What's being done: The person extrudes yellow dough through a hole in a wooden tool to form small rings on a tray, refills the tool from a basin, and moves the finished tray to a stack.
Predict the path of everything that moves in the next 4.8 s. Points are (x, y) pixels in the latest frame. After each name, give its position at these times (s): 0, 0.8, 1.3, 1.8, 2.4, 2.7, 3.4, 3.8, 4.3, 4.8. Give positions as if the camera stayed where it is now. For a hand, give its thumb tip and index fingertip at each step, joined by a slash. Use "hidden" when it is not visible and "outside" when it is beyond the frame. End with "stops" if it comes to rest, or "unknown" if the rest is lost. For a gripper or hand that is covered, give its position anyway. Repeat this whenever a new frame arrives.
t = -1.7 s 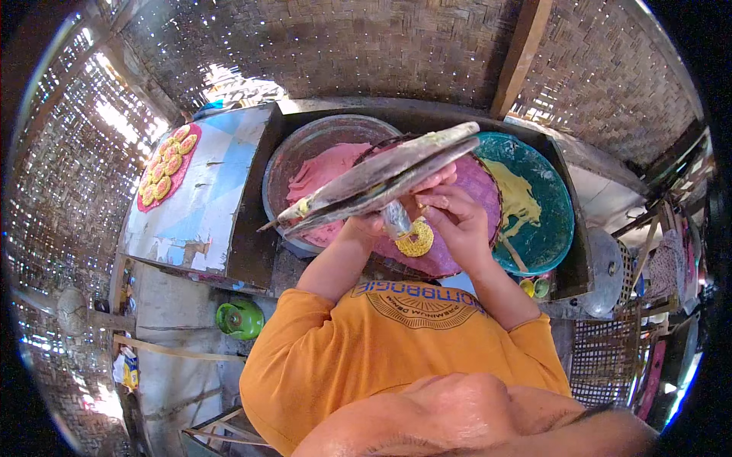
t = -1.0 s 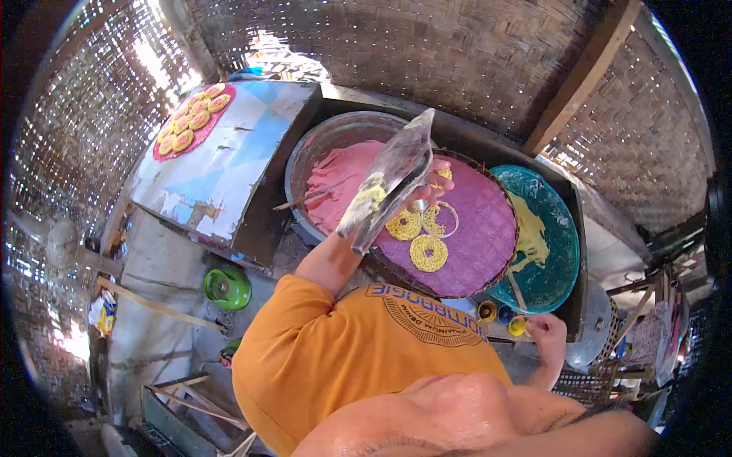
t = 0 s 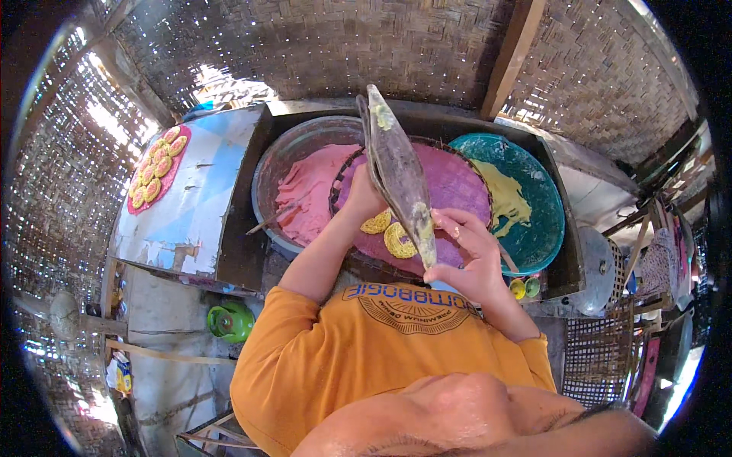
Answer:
wooden dough press with metal barrel: (383, 185) (378, 179) (394, 179) (473, 192) (428, 199) (394, 179) (289, 98) (278, 86) (265, 76) (203, 92)
wooden handle with white plunger: (399, 174) (395, 172) (410, 177) (492, 200) (530, 247) (569, 243) (562, 255) (556, 256) (554, 261) (545, 258)
left hand: (410, 186)/(405, 159) (403, 182)/(402, 156) (422, 189)/(419, 158) (462, 206)/(461, 193) (412, 209)/(415, 193) (405, 186)/(413, 156) (261, 61)/(316, 59) (274, 66)/(292, 47) (272, 83)/(261, 58) (204, 74)/(237, 63)
right hand: (425, 277)/(437, 216) (475, 273)/(480, 267) (608, 326)/(617, 316) (538, 239)/(562, 201) (518, 237)/(541, 201) (620, 237)/(639, 218) (614, 237)/(628, 220) (604, 237)/(619, 215) (599, 240)/(614, 219) (589, 235)/(604, 215)

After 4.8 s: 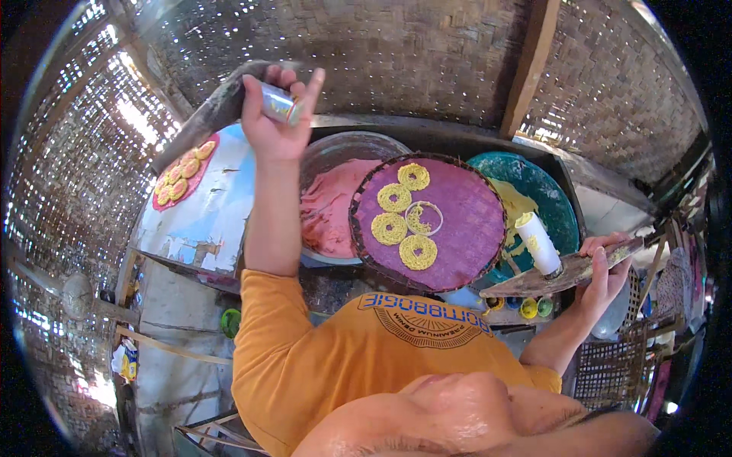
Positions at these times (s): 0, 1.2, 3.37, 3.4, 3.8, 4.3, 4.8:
wooden dough press with metal barrel: (238, 98) (375, 176) hidden hidden hidden (306, 199) (217, 261)
wooden handle with white plunger: (554, 274) (559, 214) hidden hidden hidden (384, 251) (278, 274)
left hand: (240, 82)/(270, 75) (422, 196)/(419, 171) unknown
right hand: (598, 250)/(615, 230) (615, 236)/(620, 230) (449, 268)/(457, 250) (448, 268)/(453, 249) (439, 262)/(436, 248) (439, 260)/(445, 249) (605, 269)/(603, 267)

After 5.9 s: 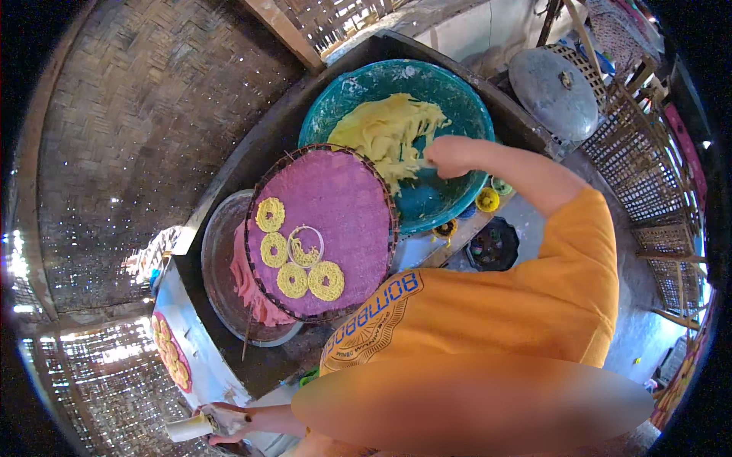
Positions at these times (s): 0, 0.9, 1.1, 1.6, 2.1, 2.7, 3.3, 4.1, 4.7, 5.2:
wooden dough press with metal barrel: (229, 443) (202, 442) (207, 447) (215, 454) (226, 447) (212, 445) (245, 314) (228, 298) (226, 312) (226, 311)
wooden handle with white plunger: (217, 425) (192, 430) (197, 433) (207, 432) (226, 420) (241, 395) (288, 360) (281, 342) (276, 352) (277, 349)
wooden spatula for yellow dough: (426, 161) (404, 165) (406, 170) (410, 167) (428, 160) (451, 150) (238, 365) outside (199, 442) (201, 414)
left hand: (211, 440)/(191, 423) (186, 437)/(170, 418) (187, 438)/(172, 420) (188, 432)/(177, 417) (198, 432)/(189, 419) (202, 432)/(190, 416) (260, 321)/(238, 291) (238, 309)/(227, 292) (233, 315)/(225, 297) (236, 315)/(224, 300)
right hand: (444, 167)/(441, 164) (413, 165)/(409, 165) (417, 169)/(412, 170) (425, 166)/(417, 166) (443, 158)/(436, 158) (480, 140)/(486, 135) (306, 270)/(291, 249) (216, 325)/(190, 343) (258, 313)/(221, 326) (257, 301)/(232, 292)

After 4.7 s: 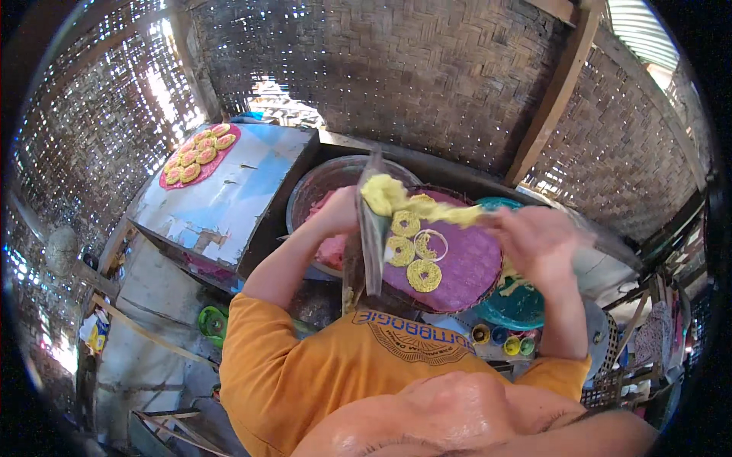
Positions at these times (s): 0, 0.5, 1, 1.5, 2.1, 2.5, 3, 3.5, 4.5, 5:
wooden dough press with metal barrel: (374, 206) (373, 205) (400, 219) (399, 193) (395, 198) (411, 198) (393, 189) (218, 216) (202, 237) (221, 222)
wooden handle with white plunger: (352, 268) (356, 268) (366, 266) (386, 260) (403, 248) (405, 253) (396, 252) (286, 258) (268, 275) (289, 263)
wooden spatula for yellow dough: (478, 217) (475, 214) (469, 224) (477, 178) (447, 216) (456, 194) (462, 198) (548, 268) (458, 283) (543, 281)
left hand: (384, 213)/(384, 200) (379, 216)/(381, 200) (399, 228)/(399, 209) (405, 204)/(407, 184) (400, 187)/(408, 174) (413, 209)/(413, 193) (396, 181)/(405, 171) (230, 219)/(233, 203) (209, 241)/(211, 229) (230, 228)/(233, 213)
right hand: (502, 235)/(506, 213) (492, 231)/(500, 212) (451, 230)/(455, 222) (488, 210)/(486, 200) (457, 229)/(463, 223) (466, 211)/(474, 204) (473, 214)/(479, 207) (551, 279)/(558, 280) (456, 281)/(464, 273) (545, 277)/(556, 269)

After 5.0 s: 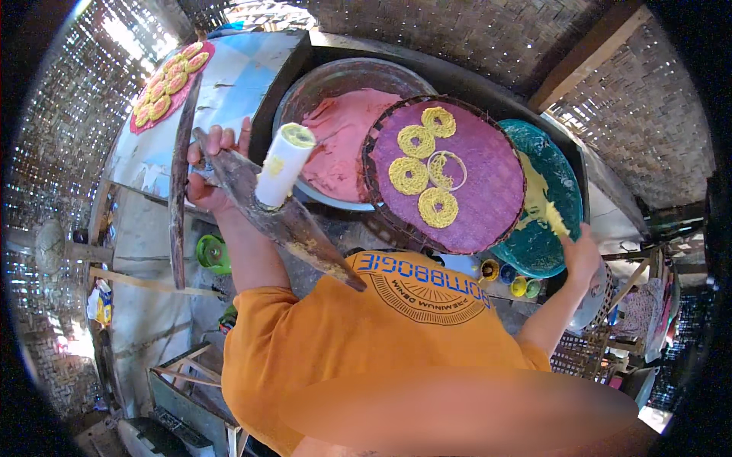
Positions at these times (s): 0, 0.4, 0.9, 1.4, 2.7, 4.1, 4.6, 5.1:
wooden dough press with metal barrel: (180, 177) (318, 112) (408, 149) (428, 154) (453, 157) (439, 119) (337, 157) (334, 158)
wooden handle with white plunger: (272, 211) (424, 201) (507, 123) (471, 135) (477, 143) (462, 112) (305, 146) (299, 151)
wooden spatula for yellow dough: (563, 232) (526, 247) (526, 247) (526, 247) (526, 247) hidden hidden hidden
left hand: (192, 183)/(195, 161) (358, 140)/(370, 100) (421, 178)/(425, 144) (443, 178)/(442, 149) (388, 70)/(418, 73) (454, 142)/(444, 106) (327, 139)/(331, 126) (316, 146)/(324, 137)
right hand: (568, 232)/(580, 225) (503, 201)/(418, 217) (485, 194)/(519, 117) (460, 202)/(480, 141) (508, 174)/(485, 180) (493, 149)/(485, 120) (471, 169)/(465, 169) (467, 163)/(460, 157)

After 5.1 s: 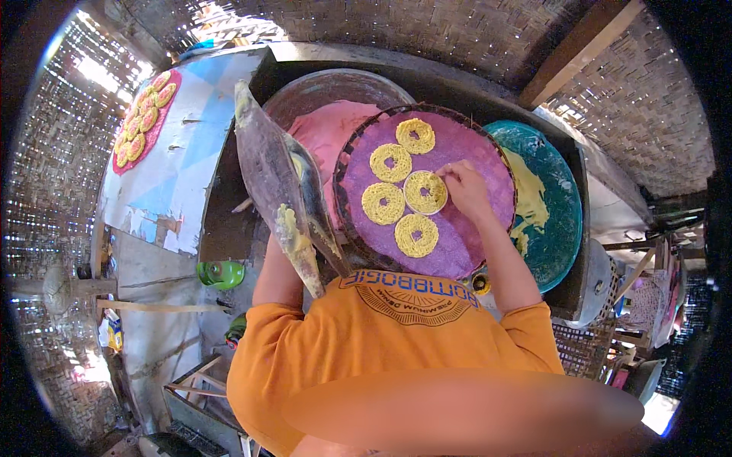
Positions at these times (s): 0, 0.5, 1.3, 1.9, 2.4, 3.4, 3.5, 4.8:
wooden dough press with metal barrel: (309, 185) (311, 184) (306, 182) (305, 182) (304, 183) (301, 185) (301, 185) (285, 195)
wooden handle with white plunger: (272, 183) (274, 181) (269, 180) (267, 179) (266, 180) (263, 182) (263, 182) (245, 195)
thin white ring mold: (426, 192) (426, 192) (426, 192) (426, 192) (426, 191) (426, 191) (426, 191) (458, 241)
right hand: (450, 179)/(443, 173) (444, 182)/(435, 173) (448, 187)/(440, 177) (447, 186)/(442, 181) (451, 184)/(457, 186) (451, 183)/(456, 184) (451, 183)/(456, 185) (490, 272)/(499, 258)

